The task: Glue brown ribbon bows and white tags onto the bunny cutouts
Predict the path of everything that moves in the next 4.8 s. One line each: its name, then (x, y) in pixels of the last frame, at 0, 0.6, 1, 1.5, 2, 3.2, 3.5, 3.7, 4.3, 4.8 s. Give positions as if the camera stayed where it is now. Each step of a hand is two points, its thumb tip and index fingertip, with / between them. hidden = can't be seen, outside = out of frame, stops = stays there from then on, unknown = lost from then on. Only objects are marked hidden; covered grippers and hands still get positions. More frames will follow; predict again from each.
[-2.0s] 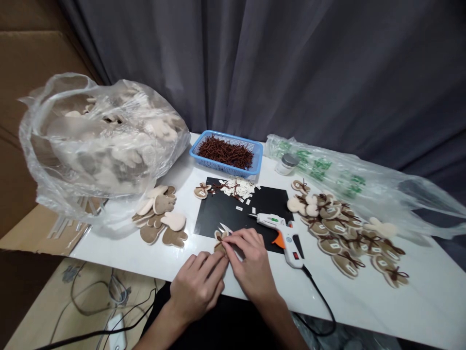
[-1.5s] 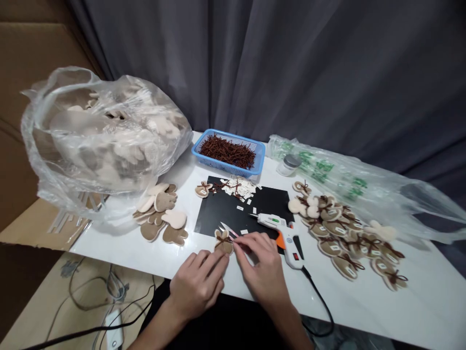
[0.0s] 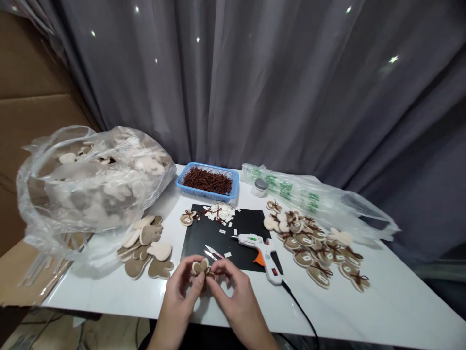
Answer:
brown bunny cutout with ribbon bow: (202, 269) (211, 262) (210, 264) (214, 263) (217, 259) (210, 258) (214, 261) (218, 264) (203, 274) (206, 273)
left hand: (203, 270)/(203, 260) (213, 261)/(209, 256) (212, 262)/(209, 255) (213, 262)/(211, 255) (220, 272)/(217, 257) (215, 263)/(213, 273) (218, 265)/(215, 276) (221, 270)/(218, 281) (204, 305)/(208, 305) (206, 308)/(216, 275)
right hand: (207, 274)/(208, 276) (214, 265)/(214, 269) (213, 265)/(212, 268) (218, 265)/(217, 266) (221, 264)/(219, 261) (233, 256)/(229, 258) (232, 261)/(228, 258) (227, 264)/(222, 265) (262, 257)/(268, 247) (268, 262)/(275, 238)

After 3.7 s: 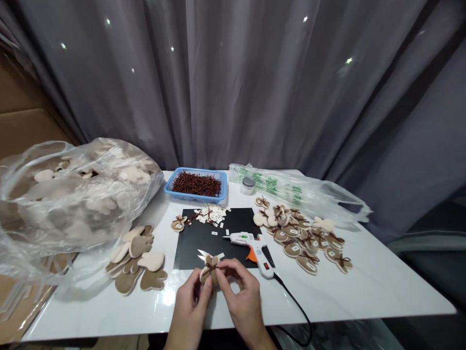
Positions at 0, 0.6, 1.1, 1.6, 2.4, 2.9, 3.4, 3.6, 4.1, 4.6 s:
brown bunny cutout with ribbon bow: (210, 270) (196, 283) (199, 281) (202, 282) (203, 278) stops
white hot glue gun: (254, 246) (255, 248) (261, 247) (257, 262) (253, 276) stops
left hand: (213, 276)/(212, 288) (199, 316)/(203, 314) (202, 318)/(209, 282) (202, 322)/(210, 290) (207, 315)/(212, 289) stops
right hand: (218, 269)/(214, 270) (253, 257)/(258, 246) (260, 261)/(264, 236) (247, 279)/(266, 251) (251, 290)/(263, 258) (252, 290)/(261, 258) (255, 288)/(258, 258) stops

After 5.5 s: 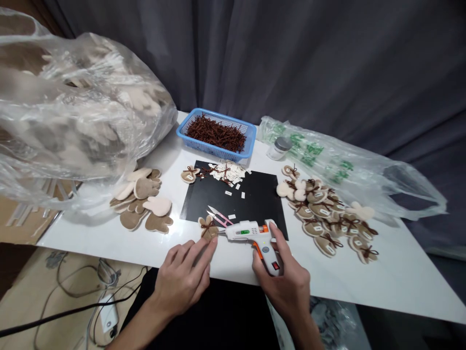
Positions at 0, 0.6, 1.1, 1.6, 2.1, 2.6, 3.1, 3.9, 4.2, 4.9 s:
white hot glue gun: (259, 237) (259, 237) (260, 237) (261, 238) (272, 241) (273, 210) (267, 216) stops
small white tag: (228, 193) (228, 193) (228, 193) (228, 193) (228, 193) (228, 193) (228, 193) (223, 228) (216, 235) (212, 237)
right hand: (261, 248)/(269, 225) (263, 248)/(271, 224) (263, 248)/(270, 225) (263, 244)/(272, 226) (268, 248)/(297, 235) (267, 222)/(283, 208) (237, 197)/(234, 199) (224, 224)/(223, 230) (216, 231)/(218, 229) (211, 234)/(216, 232)

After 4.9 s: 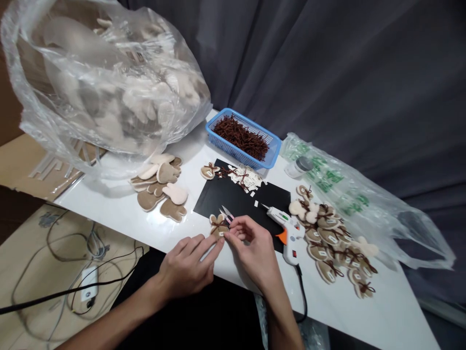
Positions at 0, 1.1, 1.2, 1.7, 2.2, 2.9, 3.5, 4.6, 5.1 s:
right hand: (225, 230)/(229, 229) (224, 226)/(230, 227) (224, 224)/(231, 226) (236, 228)/(229, 230) (233, 231)/(219, 229) (230, 225)/(222, 226) stops

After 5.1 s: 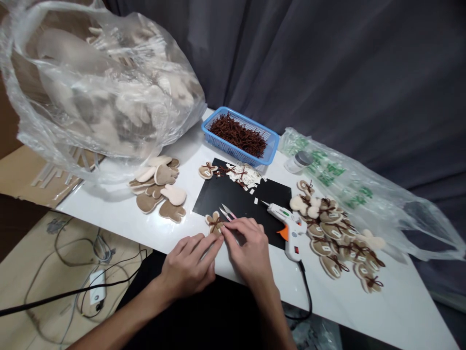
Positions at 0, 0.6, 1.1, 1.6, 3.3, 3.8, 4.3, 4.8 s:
brown bunny cutout with ribbon bow: (216, 225) (215, 225) (216, 225) (216, 225) (360, 232) hidden hidden hidden
cream and brown bunny cutout: (174, 194) (174, 194) (174, 194) (174, 194) (174, 194) (174, 194) (174, 193) (179, 186)
plain brown bunny cutout: (172, 211) (172, 211) (172, 211) (172, 211) (172, 211) (172, 211) (172, 211) (186, 203)
right hand: (226, 224)/(222, 230) (226, 224)/(225, 229) (228, 224)/(224, 228) (226, 225)/(224, 229) (365, 224)/(355, 217) unknown

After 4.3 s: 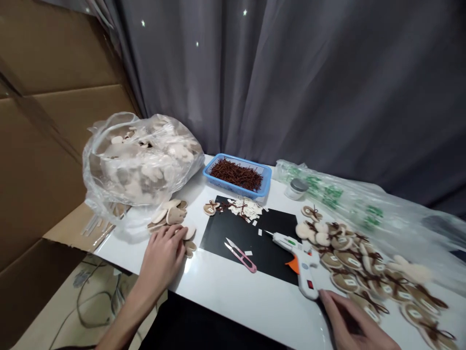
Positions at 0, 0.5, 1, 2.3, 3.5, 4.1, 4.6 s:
pink thread snips: (241, 256) (241, 256) (236, 242) (239, 247) (238, 255) (242, 251) (241, 249)
cream and brown bunny cutout: (187, 230) (191, 224) (221, 249) (234, 250) (236, 247) stops
plain brown bunny cutout: (187, 249) (197, 240) (193, 232) stops
left hand: (179, 240)/(188, 232) (189, 231)/(189, 229) (216, 241)/(225, 239) (233, 257)/(235, 225) (232, 256)/(238, 233) stops
right hand: (321, 296)/(321, 294) (275, 280)/(270, 277) (245, 255)/(233, 245) (251, 252)/(238, 247) (249, 254)/(240, 251) (249, 248)/(243, 250) (247, 245)/(241, 251)

